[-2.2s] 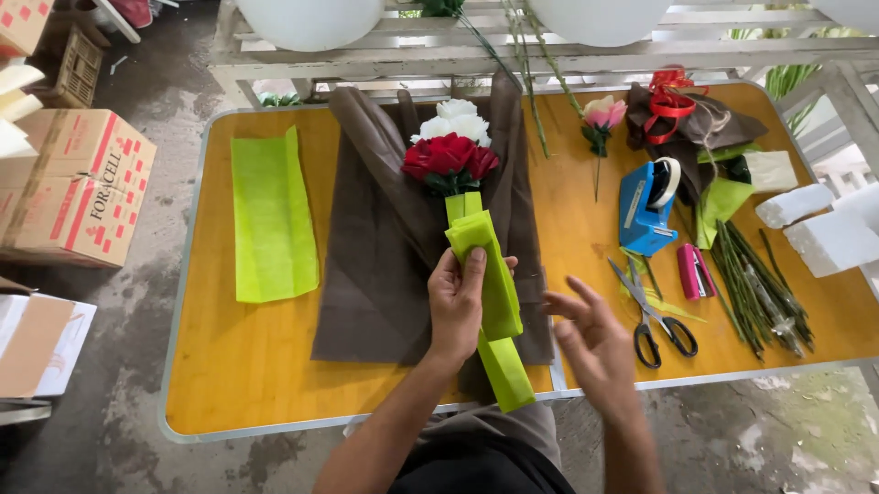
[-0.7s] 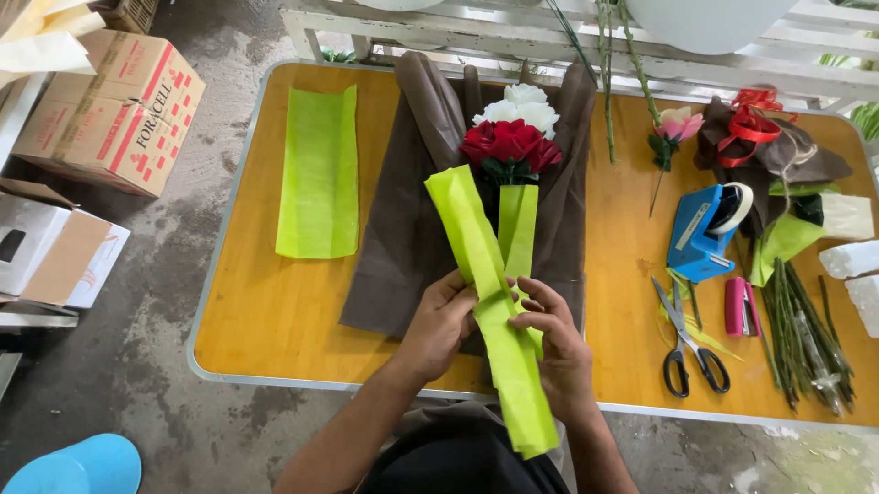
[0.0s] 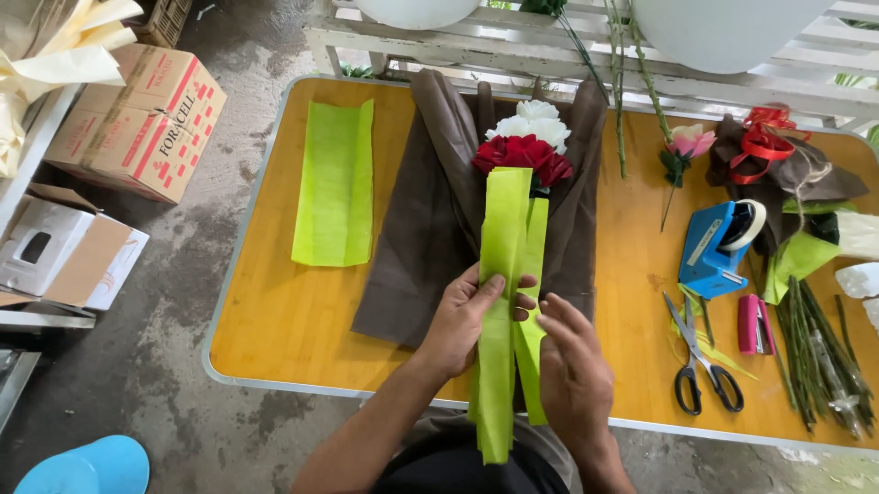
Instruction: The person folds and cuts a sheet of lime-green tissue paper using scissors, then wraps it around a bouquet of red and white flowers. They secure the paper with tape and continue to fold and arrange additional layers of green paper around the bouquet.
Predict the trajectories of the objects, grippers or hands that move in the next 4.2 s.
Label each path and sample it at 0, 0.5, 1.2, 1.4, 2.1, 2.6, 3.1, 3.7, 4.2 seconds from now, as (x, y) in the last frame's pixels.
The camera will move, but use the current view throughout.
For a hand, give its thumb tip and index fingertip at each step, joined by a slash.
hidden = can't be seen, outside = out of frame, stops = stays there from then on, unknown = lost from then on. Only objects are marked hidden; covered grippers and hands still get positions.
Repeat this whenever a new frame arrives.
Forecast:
pleated lime-green paper sheet: (499, 313) (505, 331) (532, 273) (538, 282) (472, 306) (471, 317) (498, 317) (488, 306) (495, 307)
lime-green paper fan with taped middle: (530, 295) (530, 295) (530, 295) (530, 295) (530, 295) (530, 295) (542, 301) (542, 291) (551, 287)
left hand: (503, 275)/(524, 267) (519, 301)/(532, 297) (514, 399)/(521, 409) (481, 369)/(484, 334) (448, 214)/(467, 219) (473, 286)/(484, 284) (505, 297)/(517, 301) (496, 282)/(513, 289) (501, 282)/(520, 285)
right hand: (547, 340)/(538, 319) (514, 264)/(565, 190) (549, 187)/(592, 143) (558, 192)/(606, 140) (484, 390)/(514, 328) (551, 370)/(566, 336) (532, 336)/(537, 312) (524, 332)/(530, 309) (536, 321)/(543, 298)

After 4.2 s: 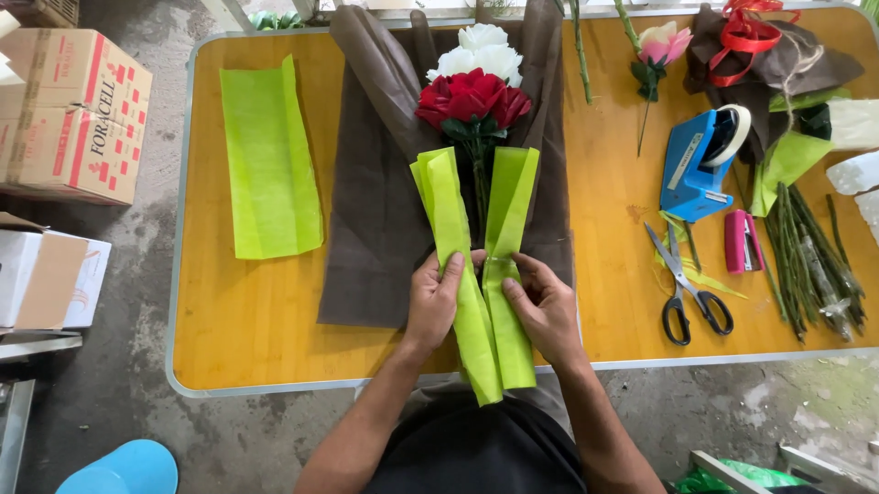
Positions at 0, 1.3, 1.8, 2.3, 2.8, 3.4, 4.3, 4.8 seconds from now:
left hand: (462, 249)/(484, 247) (457, 251)/(467, 243) (458, 252)/(459, 246) (480, 251)/(472, 243) (476, 254)/(442, 231) (482, 256)/(466, 237) (483, 272)/(475, 232) (496, 289)/(500, 224)
right hand: (508, 282)/(513, 255) (509, 276)/(504, 248) (493, 271)/(488, 247) (494, 278)/(492, 246) (505, 277)/(501, 242) (506, 278)/(503, 241) (502, 282)/(480, 243) (499, 283)/(480, 245)

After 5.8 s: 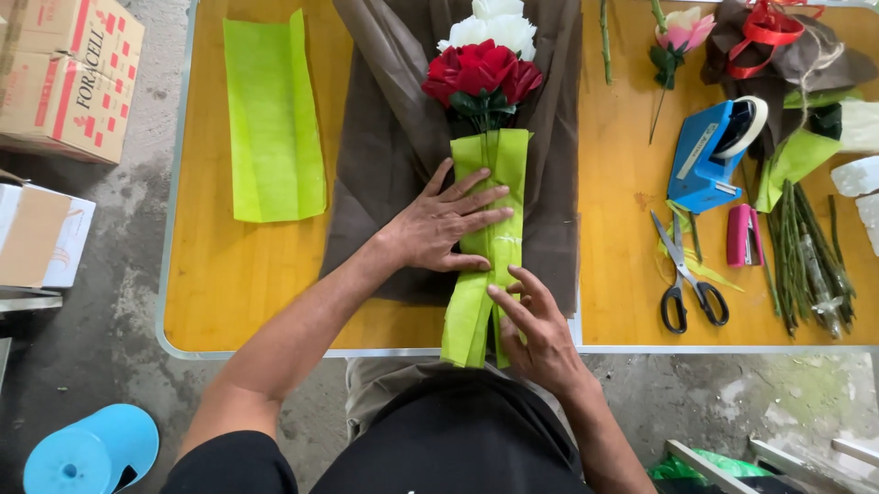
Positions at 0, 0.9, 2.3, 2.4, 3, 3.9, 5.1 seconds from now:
pleated lime-green paper sheet: (474, 250) (475, 249) (477, 247) (473, 247) (488, 239) (490, 240) (457, 254)
left hand: (493, 270)/(516, 212) (496, 266)/(518, 208) (495, 225)/(504, 175) (479, 233)/(467, 189) (501, 254)/(486, 223) (497, 240)/(496, 210) (247, 171)/(193, 144)
right hand: (507, 317)/(489, 288) (499, 262)/(507, 230) (479, 289)/(476, 276) (477, 290)/(476, 273) (517, 236)/(517, 216) (515, 240)/(502, 210) (531, 243)/(529, 210)

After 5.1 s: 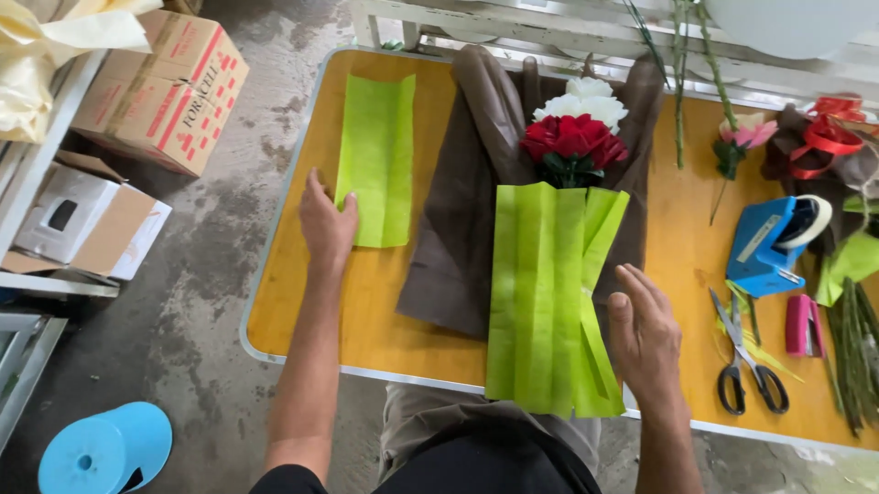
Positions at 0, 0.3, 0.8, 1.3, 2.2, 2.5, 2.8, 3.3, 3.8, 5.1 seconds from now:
pleated lime-green paper sheet: (537, 298) (537, 298) (498, 287) (483, 270) (507, 235) (489, 247) (472, 253) stops
creased lime-green paper sheet: (376, 162) (376, 162) (376, 162) (376, 162) (381, 163) (353, 197) (333, 240) (313, 299) (356, 312) (343, 316)
left hand: (351, 198)/(314, 170) (509, 291)/(468, 254) (492, 264)/(517, 292) (483, 254)/(495, 254) (350, 187)/(351, 182) (321, 225)/(301, 203) (322, 287)/(324, 270) (249, 317)/(257, 308) (253, 319)/(255, 319) (302, 299)/(299, 259)
right hand: (618, 295)/(614, 266) (557, 319)/(575, 290) (502, 320)/(514, 273) (491, 328)/(488, 308) (511, 317)/(515, 292) (502, 353)/(494, 340) (343, 341)/(340, 310) (394, 336)/(380, 335) (434, 356)/(439, 347) (405, 384)/(406, 369)

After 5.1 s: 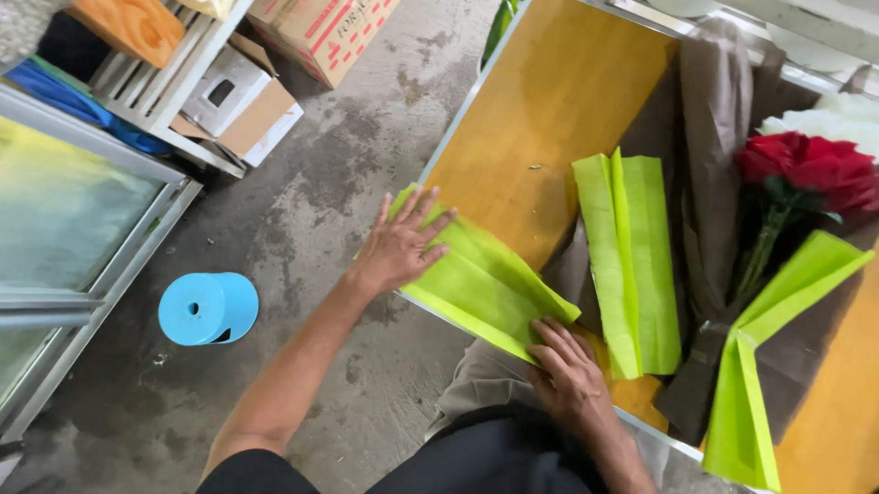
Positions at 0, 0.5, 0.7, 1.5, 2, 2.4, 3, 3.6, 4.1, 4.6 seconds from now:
creased lime-green paper sheet: (479, 277) (475, 279) (463, 277) (508, 263) (514, 247) (513, 246) (512, 246) (505, 244) (517, 244) (513, 243)
left hand: (447, 248)/(456, 207) (468, 292)/(473, 280) (439, 334)/(477, 295) (446, 284)/(486, 274) (432, 225)/(423, 221) (443, 210)/(426, 210) (450, 211)/(453, 217) (524, 249)/(472, 188) (491, 240)/(478, 191) (480, 216)/(467, 177)
right hand: (526, 367)/(531, 352) (564, 345)/(570, 324) (506, 381)/(506, 342) (586, 336)/(572, 318) (598, 292)/(596, 293) (592, 278)/(600, 284) (590, 272)/(603, 280) (595, 273)/(605, 277) (474, 268)/(496, 234) (538, 280)/(561, 243)

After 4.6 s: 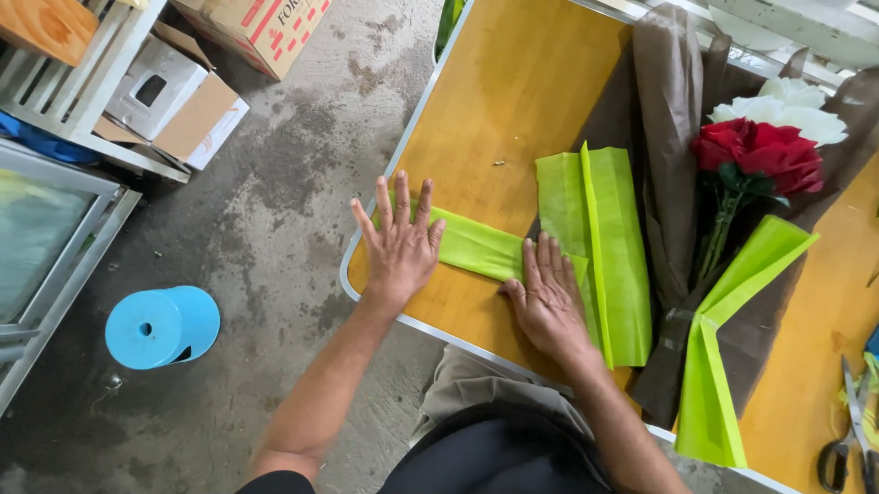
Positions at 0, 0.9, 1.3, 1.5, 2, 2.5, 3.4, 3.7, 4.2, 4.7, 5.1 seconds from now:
left hand: (443, 220)/(427, 179) (554, 320)/(542, 256) (436, 237)/(445, 210) (426, 230)/(439, 211) (429, 228)/(440, 212) (422, 224)/(419, 229) (409, 236)/(413, 243) (411, 239)/(416, 243) (417, 237)/(411, 243) (434, 262)/(410, 231) (477, 252)/(406, 223)
right hand: (506, 281)/(526, 241) (515, 304)/(535, 250) (516, 288)/(538, 248) (527, 273)/(536, 246) (528, 273)/(532, 251) (534, 274)/(527, 272) (539, 297)/(532, 288) (511, 299)/(517, 292) (540, 297)/(534, 284) (550, 300)/(536, 284) (529, 302)/(537, 283)

